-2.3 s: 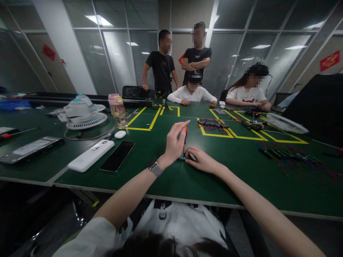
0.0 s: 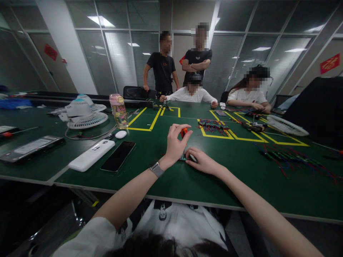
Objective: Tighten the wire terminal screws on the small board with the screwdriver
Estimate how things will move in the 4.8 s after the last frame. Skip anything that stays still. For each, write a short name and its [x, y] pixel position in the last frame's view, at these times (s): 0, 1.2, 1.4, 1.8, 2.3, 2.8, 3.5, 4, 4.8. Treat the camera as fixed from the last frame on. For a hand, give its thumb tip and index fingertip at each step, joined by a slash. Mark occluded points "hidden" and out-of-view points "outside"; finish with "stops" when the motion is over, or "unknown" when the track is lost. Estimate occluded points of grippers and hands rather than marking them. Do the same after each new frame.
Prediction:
left hand: [191, 131]/[191, 127] [185, 129]/[190, 121] [189, 131]/[191, 125] [184, 129]/[189, 122] [184, 129]/[190, 122] [185, 129]/[190, 122] [189, 131]/[193, 126] [186, 129]/[190, 124] [191, 131]/[192, 127]

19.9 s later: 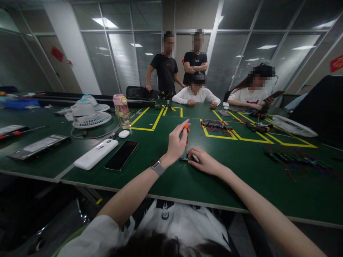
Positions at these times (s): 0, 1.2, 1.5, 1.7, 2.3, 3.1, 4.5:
left hand: [187, 129]/[191, 120] [191, 130]/[192, 123] [185, 128]/[192, 121] [190, 130]/[194, 124] [189, 130]/[192, 123] [188, 129]/[187, 125] [194, 134]/[202, 126]

